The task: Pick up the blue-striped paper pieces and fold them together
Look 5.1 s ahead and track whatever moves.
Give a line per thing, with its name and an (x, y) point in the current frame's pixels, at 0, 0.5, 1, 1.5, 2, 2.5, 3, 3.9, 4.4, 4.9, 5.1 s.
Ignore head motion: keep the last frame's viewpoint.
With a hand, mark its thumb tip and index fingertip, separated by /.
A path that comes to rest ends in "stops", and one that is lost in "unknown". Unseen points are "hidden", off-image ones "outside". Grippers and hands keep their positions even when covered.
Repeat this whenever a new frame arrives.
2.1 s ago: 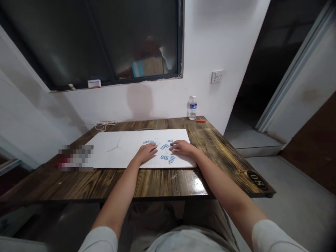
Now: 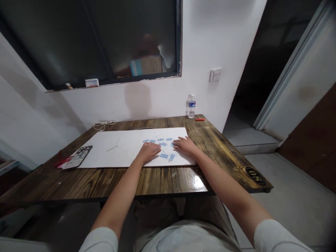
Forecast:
left hand: (161, 150)/(162, 149) (159, 149)/(160, 146) (163, 155)/(164, 156) (161, 153)/(162, 151) (160, 156)/(161, 152) (162, 151)/(163, 152) (163, 152)/(164, 152) (163, 152)/(163, 154) (162, 151)/(163, 152) stops
right hand: (174, 148)/(171, 145) (169, 150)/(165, 148) (173, 152)/(169, 150) (172, 155)/(168, 153) (172, 150)/(171, 150) (172, 160)/(170, 157) (173, 163)/(171, 160) (174, 163)/(171, 161) (172, 168)/(173, 163) (172, 160)/(172, 161) (170, 152)/(169, 154)

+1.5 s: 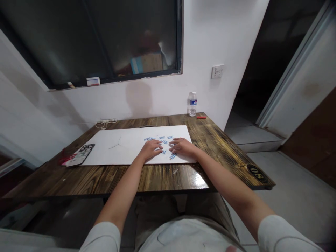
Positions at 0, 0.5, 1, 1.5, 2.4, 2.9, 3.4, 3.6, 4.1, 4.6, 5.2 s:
blue-striped paper piece: (173, 156) (173, 156) (173, 156) (172, 156) (172, 157) (172, 159) (173, 157) (170, 150) (161, 141) (154, 138) (154, 138)
left hand: (162, 151)/(163, 149) (161, 153)/(162, 149) (163, 148)/(164, 149) (164, 149)/(165, 150) (164, 150)/(164, 151) (163, 149)/(164, 150) (163, 146)/(164, 147) (163, 144)/(163, 148) (161, 141)/(159, 142) (158, 138)/(154, 137) (156, 138)/(153, 138)
right hand: (173, 152)/(169, 151) (173, 147)/(172, 148) (173, 157)/(171, 154) (174, 160)/(172, 157) (175, 160)/(172, 158) (173, 165)/(174, 161) (174, 157)/(173, 159) (171, 150)/(170, 151) (167, 145)/(166, 144) (179, 164)/(180, 158) (183, 161)/(184, 165)

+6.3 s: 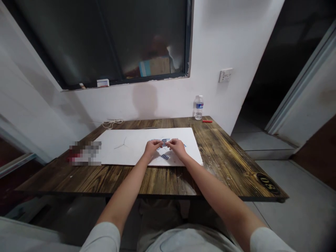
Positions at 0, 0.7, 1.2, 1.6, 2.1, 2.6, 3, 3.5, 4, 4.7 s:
blue-striped paper piece: hidden (181, 147) (183, 149) (183, 147) (174, 144) (169, 142) (167, 144) (166, 143) hidden hidden
right hand: (165, 143)/(168, 146) (182, 147)/(180, 144) (185, 150)/(182, 148) (184, 150)/(182, 146) (175, 144)/(176, 144) (169, 142)/(171, 144) (168, 145)/(170, 146) (169, 142)/(170, 144) (179, 147)/(177, 142) (179, 147)/(176, 144)

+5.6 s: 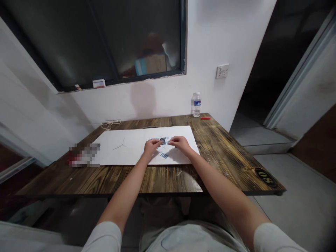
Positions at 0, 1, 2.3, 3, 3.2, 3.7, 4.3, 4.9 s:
blue-striped paper piece: hidden hidden (177, 148) (171, 144) (167, 143) (166, 143) hidden hidden
right hand: (167, 142)/(169, 143) (167, 141)/(169, 143) (179, 151)/(176, 149) (170, 142)/(171, 144) (168, 141)/(169, 143) (166, 143)/(169, 144) (165, 152)/(163, 149) (166, 157)/(163, 154)

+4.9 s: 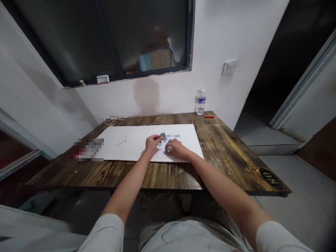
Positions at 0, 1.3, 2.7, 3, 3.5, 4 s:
blue-striped paper piece: (166, 152) (168, 140) hidden hidden hidden hidden
right hand: (168, 154)/(165, 150) (168, 144)/(169, 143) (173, 147)/(174, 150) (172, 141)/(171, 143) (170, 139)/(171, 141) (163, 143)/(167, 143)

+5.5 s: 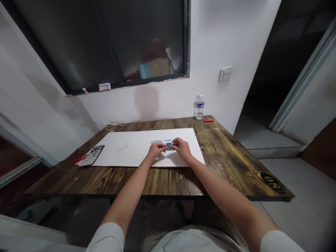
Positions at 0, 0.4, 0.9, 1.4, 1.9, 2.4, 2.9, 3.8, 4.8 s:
blue-striped paper piece: (169, 146) (168, 145) (158, 139) (154, 137) (155, 138) (157, 140) (161, 142) (156, 139) (156, 140)
blue-striped paper piece: hidden hidden (167, 156) (166, 163) (168, 164) (163, 143) (161, 142) hidden hidden
left hand: (170, 148)/(167, 148) (169, 147)/(167, 148) (160, 140)/(158, 140) (155, 138)/(153, 138) (156, 139)/(154, 139) (159, 140)/(157, 141) (161, 143)/(160, 144) (157, 140)/(155, 140) (157, 140)/(155, 140)
right hand: (169, 145)/(172, 144) (168, 145)/(172, 144) (165, 166)/(165, 158) (166, 169)/(169, 165) (168, 166)/(170, 168) (160, 140)/(163, 143) (159, 139)/(163, 141) (171, 150)/(167, 148) (174, 152)/(174, 153)

